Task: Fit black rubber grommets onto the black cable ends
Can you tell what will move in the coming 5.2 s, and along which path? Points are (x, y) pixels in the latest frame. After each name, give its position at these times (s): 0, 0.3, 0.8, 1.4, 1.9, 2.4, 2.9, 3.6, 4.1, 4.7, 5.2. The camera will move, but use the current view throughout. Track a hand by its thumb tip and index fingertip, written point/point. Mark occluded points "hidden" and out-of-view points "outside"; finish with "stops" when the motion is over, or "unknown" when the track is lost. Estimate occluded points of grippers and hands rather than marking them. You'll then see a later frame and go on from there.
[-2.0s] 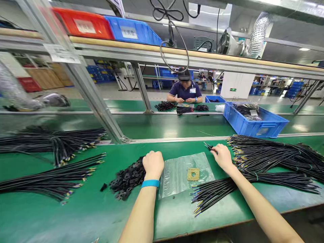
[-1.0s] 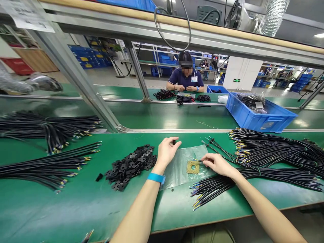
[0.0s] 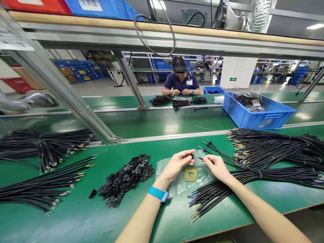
black rubber grommet: (192, 156) (193, 157) (193, 156) (196, 159) (201, 162) (201, 162) (202, 164) (201, 158) (201, 164) (203, 152) (206, 148)
left hand: (193, 157)/(195, 151) (194, 158)/(197, 153) (193, 158)/(196, 154) (197, 161)/(198, 156) (200, 165)/(200, 164) (202, 164)/(202, 164) (200, 165)/(200, 164) (201, 160)/(200, 153) (203, 167)/(202, 165) (155, 154)/(153, 156) (149, 156)/(151, 155)
right hand: (204, 159)/(201, 163) (203, 160)/(201, 165) (203, 159)/(201, 165) (203, 161)/(200, 163) (204, 161)/(201, 167) (202, 162)/(199, 169) (203, 163)/(202, 170) (204, 160)/(201, 161) (203, 163)/(204, 171) (212, 155)/(211, 149) (212, 157)/(211, 156)

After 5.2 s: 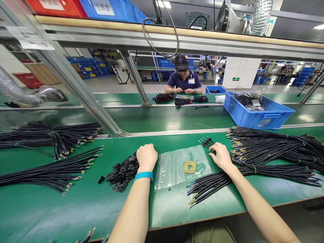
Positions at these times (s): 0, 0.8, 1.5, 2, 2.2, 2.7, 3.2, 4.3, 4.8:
black cable: hidden (230, 176) (231, 171) (230, 171) (229, 168) stops
black rubber grommet: hidden hidden (175, 142) (179, 143) (188, 147) (192, 150) stops
left hand: (152, 150)/(153, 149) (169, 142)/(172, 142) (174, 144)/(176, 139) (180, 143)/(181, 140) (189, 149)/(190, 144) (192, 152)/(195, 147) (193, 151)/(195, 147) (191, 150)/(193, 146) (188, 158)/(190, 159)
right hand: (211, 153)/(209, 152) (201, 182)/(202, 180) (199, 163)/(198, 164) (198, 160)/(198, 162) (200, 155)/(198, 157) (200, 154)/(199, 156) (200, 155)/(198, 156) stops

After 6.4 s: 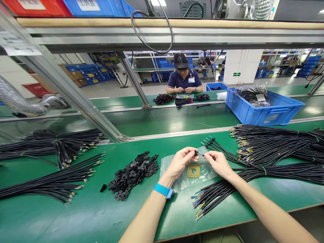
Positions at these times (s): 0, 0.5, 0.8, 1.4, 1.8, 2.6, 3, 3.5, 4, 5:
black rubber grommet: (196, 153) (197, 153) (197, 153) (198, 154) (201, 157) (204, 160) (204, 155) (203, 158) (208, 146) hidden
left hand: (196, 152)/(197, 152) (197, 153)/(197, 151) (197, 154)/(198, 152) (198, 155)/(199, 153) (202, 160)/(202, 158) (204, 162)/(205, 161) (203, 157)/(202, 149) (205, 162)/(205, 150) (158, 144)/(156, 142) (174, 143)/(175, 141)
right hand: (205, 155)/(203, 160) (206, 155)/(204, 158) (206, 155)/(204, 159) (207, 153)/(205, 156) (204, 158)/(203, 161) (206, 160)/(205, 167) (206, 157)/(204, 160) (205, 159)/(203, 164) (212, 160)/(212, 157) (202, 174)/(204, 177)

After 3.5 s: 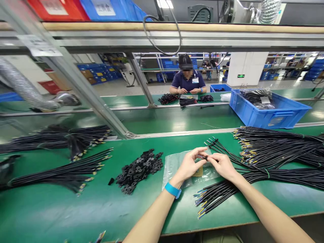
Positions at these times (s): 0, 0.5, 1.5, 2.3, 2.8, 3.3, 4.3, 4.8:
black cable: hidden hidden (241, 178) (242, 171) (242, 170) (243, 172) (242, 171) (242, 167)
black rubber grommet: (207, 158) (212, 147) hidden hidden hidden hidden hidden hidden
black rubber grommet: hidden hidden (178, 142) (199, 152) (203, 154) (208, 158) (208, 157) (212, 147)
left hand: (209, 161)/(210, 150) (164, 142)/(161, 140) (179, 142)/(180, 139) (199, 151)/(200, 148) (203, 155)/(204, 152) (208, 159)/(211, 156) (206, 159)/(206, 146) (194, 150)/(193, 136)
right hand: (209, 159)/(207, 164) (215, 160)/(216, 157) (206, 174)/(207, 176) (210, 156)/(208, 159) (210, 157)/(208, 158) (209, 156)/(207, 162) (211, 158)/(209, 160) (219, 149)/(216, 146)

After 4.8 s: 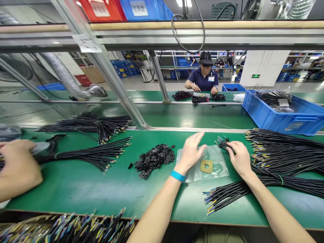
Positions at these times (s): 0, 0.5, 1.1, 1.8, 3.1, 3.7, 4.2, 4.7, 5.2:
black cable: hidden (250, 182) (250, 177) (251, 174) (251, 174) (251, 174) (251, 173) (252, 173) (251, 168)
black rubber grommet: hidden hidden (183, 138) (204, 143) (217, 156) (217, 159) (217, 155) (216, 157) (221, 146)
left hand: (204, 146)/(203, 133) (176, 143)/(176, 147) (186, 138)/(187, 135) (204, 144)/(204, 139) (217, 159)/(219, 159) (218, 161)/(219, 161) (218, 157)/(217, 150) (216, 160)/(220, 150) (177, 143)/(174, 144)
right hand: (228, 148)/(226, 145) (216, 196)/(218, 192) (216, 163)/(213, 164) (220, 154)/(216, 157) (217, 157)/(215, 163) (218, 159)/(221, 167) (218, 157)/(216, 159) (217, 158)/(221, 168) (222, 162)/(221, 155)

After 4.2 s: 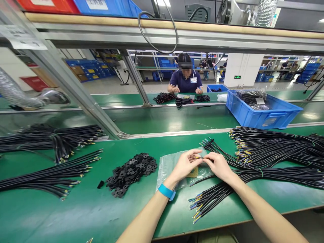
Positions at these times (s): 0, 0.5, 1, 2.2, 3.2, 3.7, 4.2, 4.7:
black rubber grommet: (202, 158) (202, 160) (206, 148) hidden hidden hidden hidden hidden
black rubber grommet: hidden hidden hidden (178, 147) (193, 152) (193, 151) (198, 154) (202, 158)
left hand: (204, 160)/(203, 152) (202, 163)/(206, 152) (160, 150)/(157, 152) (181, 145)/(179, 146) (196, 155)/(197, 150) (196, 154)/(197, 149) (198, 156)/(200, 150) (202, 161)/(202, 161)
right hand: (204, 159)/(202, 162) (203, 161)/(207, 171) (208, 164)/(207, 157) (200, 167)/(202, 170) (203, 157)/(200, 159) (203, 157)/(201, 158) (204, 156)/(202, 156) (202, 157)/(200, 165)

